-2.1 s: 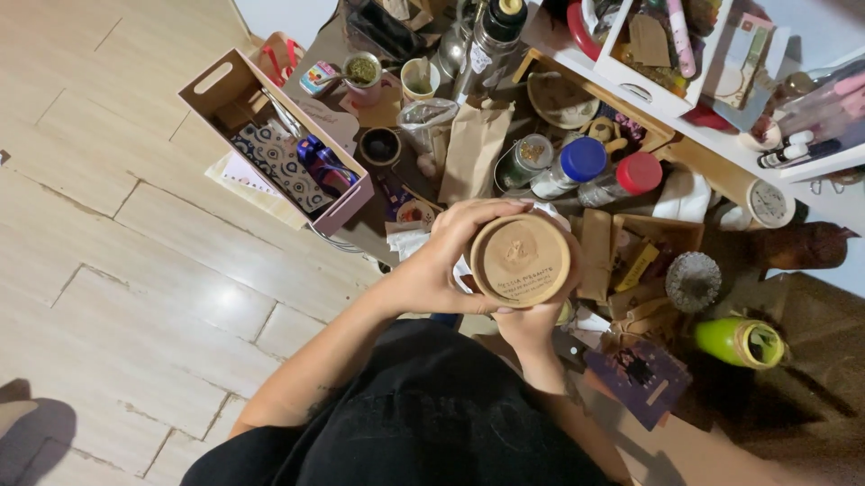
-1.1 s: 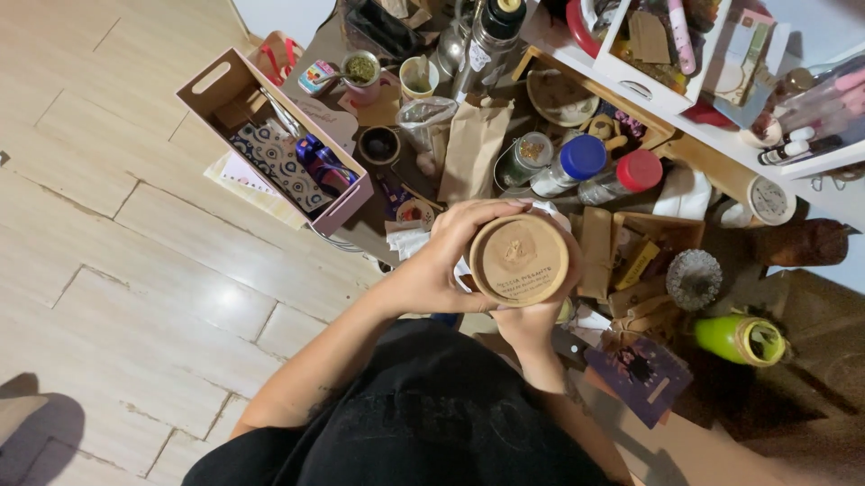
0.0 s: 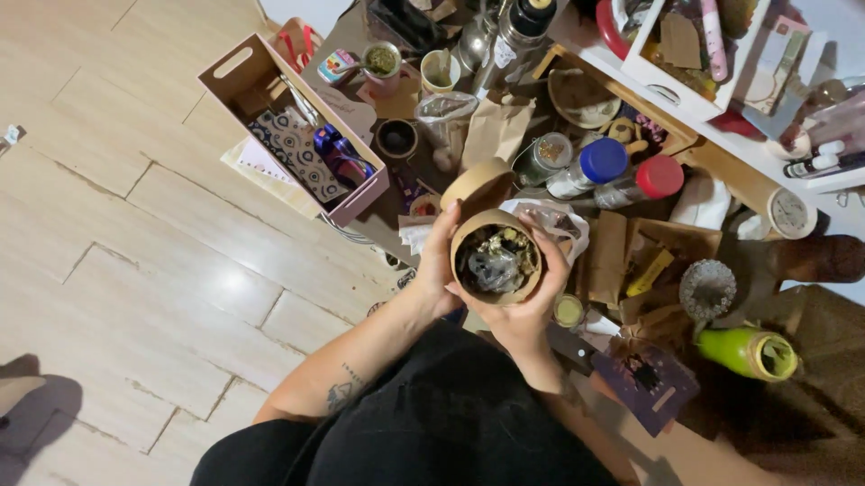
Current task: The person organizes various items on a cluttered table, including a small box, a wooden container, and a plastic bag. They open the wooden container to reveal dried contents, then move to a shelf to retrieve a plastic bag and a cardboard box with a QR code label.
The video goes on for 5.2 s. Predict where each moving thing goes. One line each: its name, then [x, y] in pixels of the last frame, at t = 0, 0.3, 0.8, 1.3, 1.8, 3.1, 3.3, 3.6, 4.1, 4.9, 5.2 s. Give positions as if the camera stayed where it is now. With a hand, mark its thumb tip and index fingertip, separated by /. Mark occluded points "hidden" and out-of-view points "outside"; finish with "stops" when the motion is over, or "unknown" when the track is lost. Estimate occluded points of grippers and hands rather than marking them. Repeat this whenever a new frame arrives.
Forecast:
round tan container base: [496, 258] [487, 255] [483, 264] [484, 262] [491, 263] [484, 269] [485, 270] stops
round tan printed lid: [477, 186] [476, 193] [463, 201] [466, 203] [474, 204] [475, 207] stops
small clear pouch with dark contents: [492, 269] [484, 261] [470, 278] [495, 251] [518, 238] [470, 284] [484, 290] [479, 295] [483, 302] [480, 290] [481, 284]
left hand: [455, 199]/[495, 208] [454, 201]/[497, 214] [452, 219]/[488, 224] [455, 213]/[488, 222] [458, 218]/[491, 221] [459, 226]/[494, 225] [459, 230]/[492, 214] [459, 232]/[485, 200] [463, 237]/[489, 203] [468, 231]/[493, 223] [466, 230]/[489, 221]
right hand: [451, 276]/[542, 233] [440, 300]/[529, 227] [469, 268]/[481, 269] [522, 247]/[531, 251] [558, 239]/[566, 242] [472, 292]/[492, 290] [455, 297]/[505, 251] [442, 312]/[495, 255] [439, 321]/[498, 253] [447, 317]/[497, 276] [492, 282]/[498, 275]

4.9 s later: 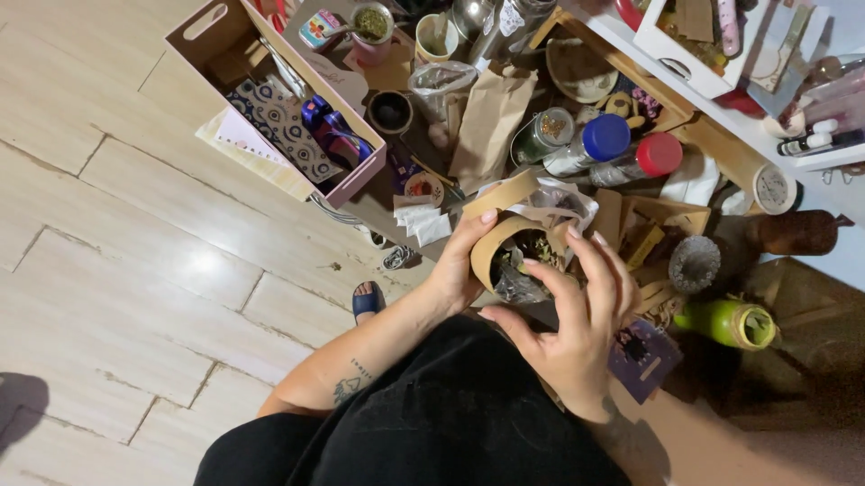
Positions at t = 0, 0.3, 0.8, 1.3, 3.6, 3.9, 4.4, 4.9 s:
round tan printed lid: [500, 196] [497, 194] [494, 192] [497, 195] [505, 176] [504, 185] [502, 195] [502, 192]
small clear pouch with dark contents: [516, 278] [514, 271] [563, 262] [603, 269] hidden [641, 291] [642, 283] [642, 276]
black charcoal disc: hidden hidden [513, 249] [517, 252] [510, 249] [516, 255] [527, 260] [600, 238]
left hand: [494, 214]/[516, 205] [492, 213]/[509, 202] [489, 206]/[496, 201] [494, 208]/[502, 202] [481, 191]/[515, 192] [487, 204]/[517, 208] [493, 208]/[514, 217] [483, 208]/[518, 212]
right hand: [482, 308]/[534, 263] [526, 269]/[533, 262] [597, 255]/[596, 250] [564, 256]/[569, 244] [731, 485]/outside [583, 264]/[603, 251] [528, 277]/[531, 241] [585, 259]/[610, 214]

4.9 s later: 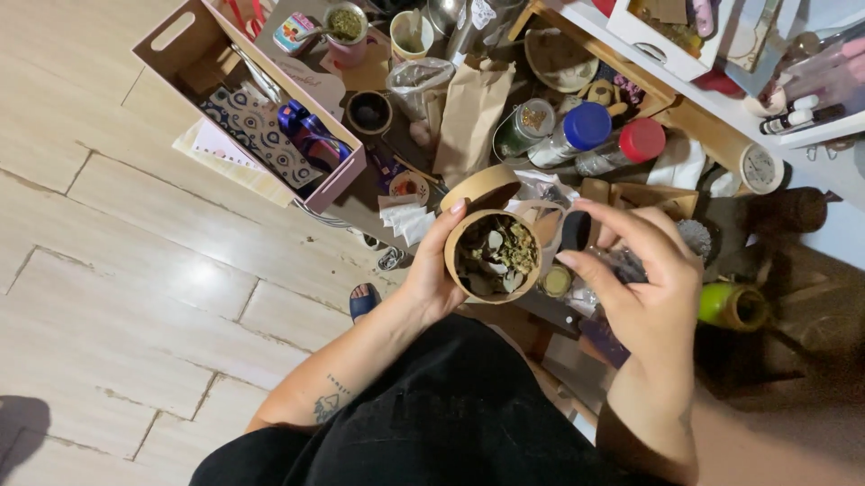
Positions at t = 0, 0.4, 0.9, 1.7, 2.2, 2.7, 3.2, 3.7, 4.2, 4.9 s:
round tan container base: [493, 255] [496, 255] [494, 252] [502, 259] [485, 282] [531, 301] [651, 351] [646, 338] stops
round tan printed lid: [480, 189] [483, 190] [477, 194] [494, 232] [457, 259] [517, 264] [650, 339] [662, 342] stops
small clear pouch with dark contents: [618, 267] [576, 276] [495, 272] hidden hidden hidden hidden hidden hidden hidden
black charcoal disc: [574, 231] [498, 264] hidden hidden hidden hidden hidden hidden hidden hidden
left hand: [461, 206]/[498, 208] [468, 205]/[502, 210] [467, 203]/[496, 212] [513, 287]/[495, 208] [477, 292]/[476, 220] [516, 323]/[546, 266] [545, 333]/[585, 317] [504, 320]/[517, 313] [439, 321]/[441, 318] [300, 355]/[302, 344]
right hand: [561, 252]/[583, 206] [517, 291]/[542, 219] [551, 268]/[556, 185] [475, 286]/[526, 211] [464, 314]/[495, 240] [565, 320]/[545, 257] [663, 363]/[658, 325] [673, 356]/[690, 385] [442, 243]/[447, 241] [407, 228]/[386, 207]

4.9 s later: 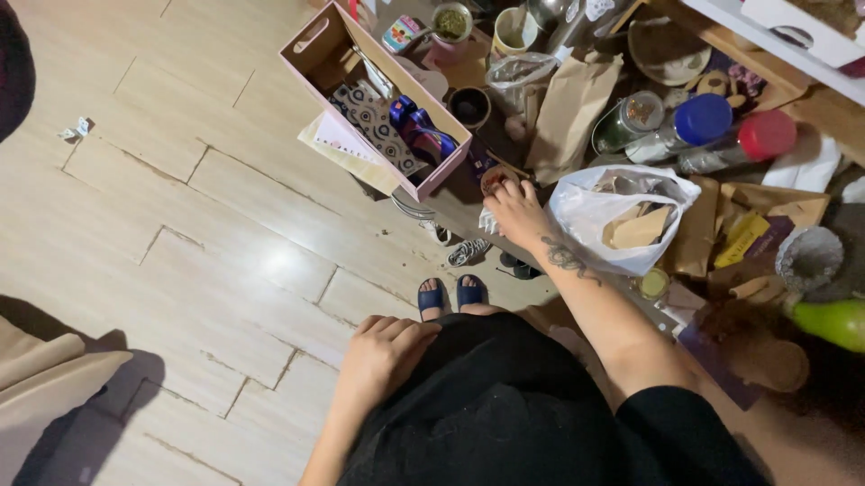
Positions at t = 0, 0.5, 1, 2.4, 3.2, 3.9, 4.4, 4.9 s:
left hand: [433, 337]/[434, 327] [465, 307]/[464, 299] [488, 311]/[472, 325] outside outside outside outside outside
right hand: [507, 227]/[488, 206] [505, 238]/[502, 203] [478, 278]/[494, 273] outside outside outside outside outside

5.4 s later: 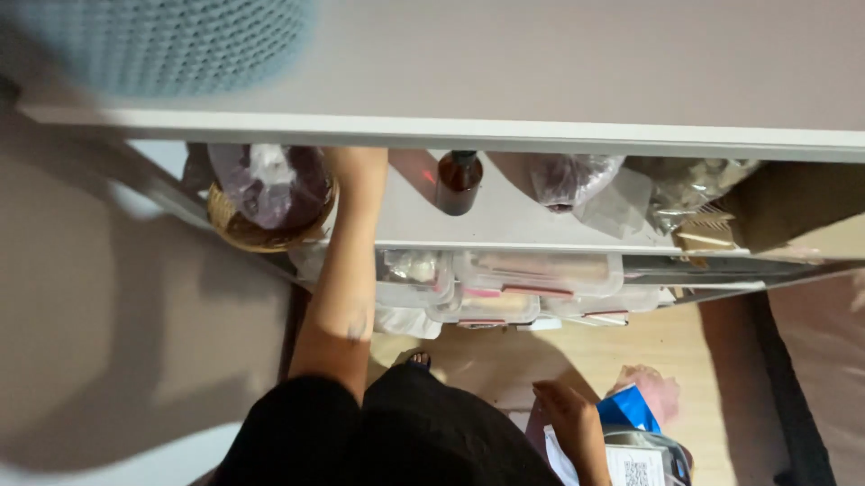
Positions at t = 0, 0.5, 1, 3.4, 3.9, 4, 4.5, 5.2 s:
small white packet: [464, 269] [455, 306] [456, 344] hidden hidden hidden hidden hidden
plastic bag of purple dried petals: [272, 182] [272, 182] [272, 182] [541, 298] [534, 154] [466, 55] outside outside
plastic bag of pinkish-brown dried petals: [573, 180] [573, 180] [573, 180] [749, 385] outside [813, 126] [569, 3] [569, 3]
flat translucent plastic packet: [615, 205] [615, 205] [615, 205] [615, 205] [615, 205] [615, 205] [615, 205] [630, 193]
left hand: [382, 106]/[370, 107] [469, 328]/[467, 354] [471, 340]/[477, 352] [489, 325]/[499, 318] [402, 270]/[355, 253] [439, 103]/[376, 25] [481, 249]/[515, 212] [473, 266]/[462, 310]
right hand: [539, 399]/[536, 389] [497, 285]/[436, 293] [475, 311]/[457, 304] [677, 433]/[727, 436] [758, 373]/outside [752, 232]/outside [736, 206]/[725, 192] [594, 209]/[638, 174]

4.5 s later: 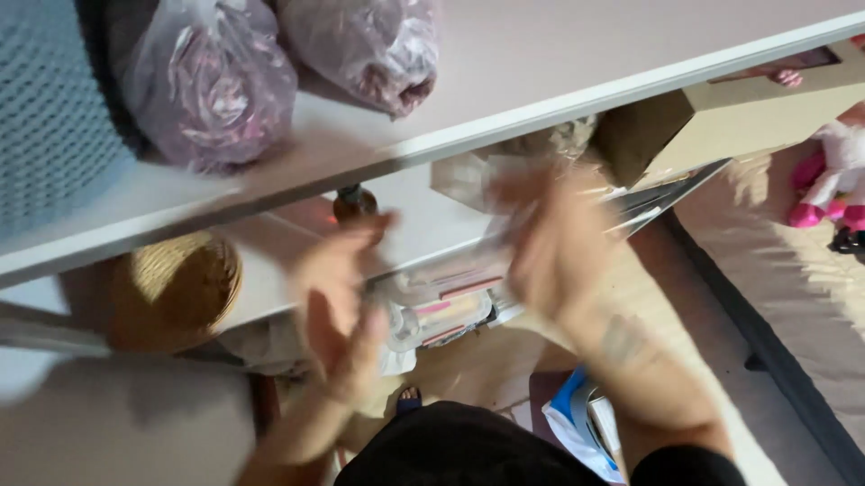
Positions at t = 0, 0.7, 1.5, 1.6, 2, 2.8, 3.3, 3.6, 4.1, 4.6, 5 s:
clear bag of dried green leaves: [557, 140] [557, 140] [538, 162] [532, 165] [535, 196] [658, 333] [666, 441] outside outside [560, 428] [536, 398]
flat translucent plastic packet: [469, 180] [504, 174] [433, 199] [433, 199] [433, 199] [433, 199] [433, 199] [433, 199] [433, 199] hidden hidden
left hand: [352, 274]/[372, 231] [390, 288]/[396, 332] [360, 349]/[361, 398] [373, 350]/[371, 394] [437, 294]/[452, 269] [498, 309]/[507, 313] [566, 421]/[580, 346] outside/[568, 443] [523, 480]/[585, 453] [583, 433]/[566, 416] [568, 403]/[559, 396]
right hand: [524, 166]/[517, 157] [483, 198]/[504, 156] [554, 121]/[592, 101] [551, 126]/[584, 107] [582, 135]/[609, 120] [745, 482]/outside outside outside outside [624, 470]/[630, 457] [619, 433]/[617, 437]

